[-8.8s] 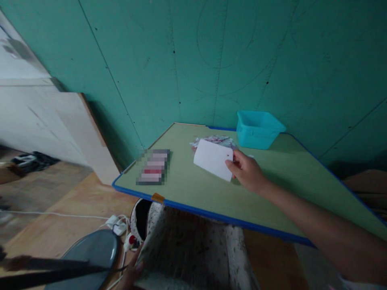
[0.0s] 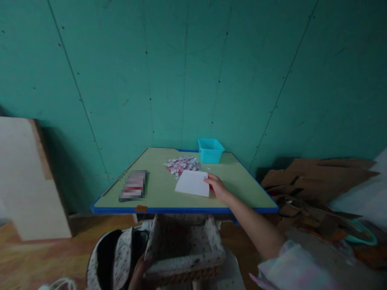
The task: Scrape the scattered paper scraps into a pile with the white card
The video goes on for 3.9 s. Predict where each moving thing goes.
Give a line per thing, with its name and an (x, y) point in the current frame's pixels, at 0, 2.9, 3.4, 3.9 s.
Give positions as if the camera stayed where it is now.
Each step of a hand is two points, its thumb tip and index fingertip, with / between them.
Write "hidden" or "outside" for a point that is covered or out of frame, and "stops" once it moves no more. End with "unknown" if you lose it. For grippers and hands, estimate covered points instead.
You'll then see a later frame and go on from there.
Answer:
white plastic card: (193, 183) (200, 182) stops
right hand: (205, 181)/(202, 178) (212, 180)/(209, 178) (213, 180)/(211, 177) (214, 180)/(213, 178)

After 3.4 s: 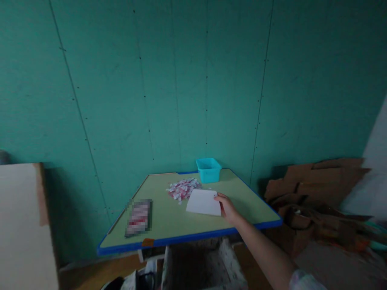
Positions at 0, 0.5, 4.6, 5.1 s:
white plastic card: (204, 202) (204, 202) (220, 248) (209, 185)
right hand: (214, 198)/(212, 196) (215, 199)/(214, 197) (235, 250)/(236, 255) (218, 184)/(217, 185)

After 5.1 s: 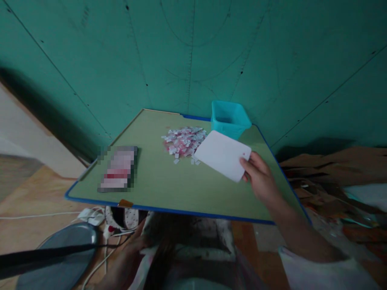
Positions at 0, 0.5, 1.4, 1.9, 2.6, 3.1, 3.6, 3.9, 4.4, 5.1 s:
white plastic card: (223, 155) (199, 148) (204, 149) (204, 155) (201, 164) (186, 173) (186, 178) (184, 183) (183, 189) (185, 178)
small pink paper scrap: hidden hidden hidden (182, 182) (182, 182) (182, 182) (182, 182) (174, 197) (177, 193) hidden
small pink paper scrap: hidden hidden hidden hidden (188, 187) (188, 187) (188, 187) (184, 201) (183, 203) (183, 204)
left hand: (151, 239)/(149, 218) (155, 231)/(155, 209) (155, 234)/(153, 220) (156, 242)/(155, 220) (157, 234)/(157, 214) (150, 234)/(154, 217) (142, 235)/(146, 227) (143, 235)/(148, 221) (144, 233)/(150, 213) (146, 234)/(153, 215)
right hand: (239, 160)/(237, 158) (212, 148)/(210, 148) (217, 149)/(215, 148) (216, 152)/(215, 152) (213, 157)/(212, 158) (201, 171)/(200, 170) (202, 180)/(201, 177) (201, 185)/(199, 183) (200, 190)/(199, 189) (202, 183)/(202, 181)

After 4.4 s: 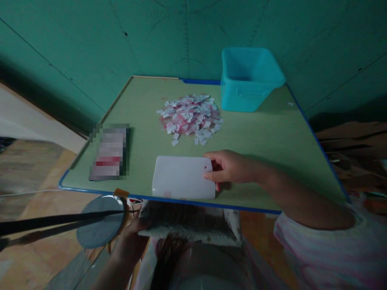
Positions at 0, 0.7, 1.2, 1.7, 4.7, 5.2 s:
white plastic card: (184, 177) (187, 164) (180, 174) (180, 179) (215, 138) (210, 153)
fabric-lined wicker basket: (190, 224) (192, 224) (197, 226) (198, 228) (206, 217) (206, 220)
left hand: (149, 219)/(154, 198) (151, 219)/(157, 200) (155, 224)/(162, 199) (154, 227)/(162, 201) (166, 206)/(164, 193) (169, 213)/(169, 197)
right hand: (206, 179)/(206, 176) (209, 170)/(209, 167) (201, 176)/(203, 175) (201, 181)/(202, 178) (233, 125)/(230, 130) (223, 138)/(221, 138)

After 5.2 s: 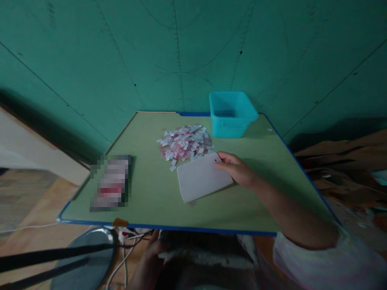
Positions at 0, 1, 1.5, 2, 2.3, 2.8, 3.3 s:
white plastic card: (204, 177) (197, 177) (195, 191) (195, 199) (196, 206) (195, 198) (195, 206)
fabric-lined wicker basket: (206, 250) (214, 252) (214, 254) (215, 255) stops
small pink paper scrap: (192, 203) (192, 203) (192, 203) (193, 223) (194, 223) (194, 224) (195, 231)
left hand: (167, 244)/(167, 226) (172, 247)/(174, 225) (172, 249)/(171, 231) stops
right hand: (214, 164)/(212, 163) (211, 179)/(210, 171) (212, 191)/(208, 184) (211, 198)/(208, 191) (215, 207)/(208, 197) (212, 198)/(203, 190) (213, 206)/(203, 197)

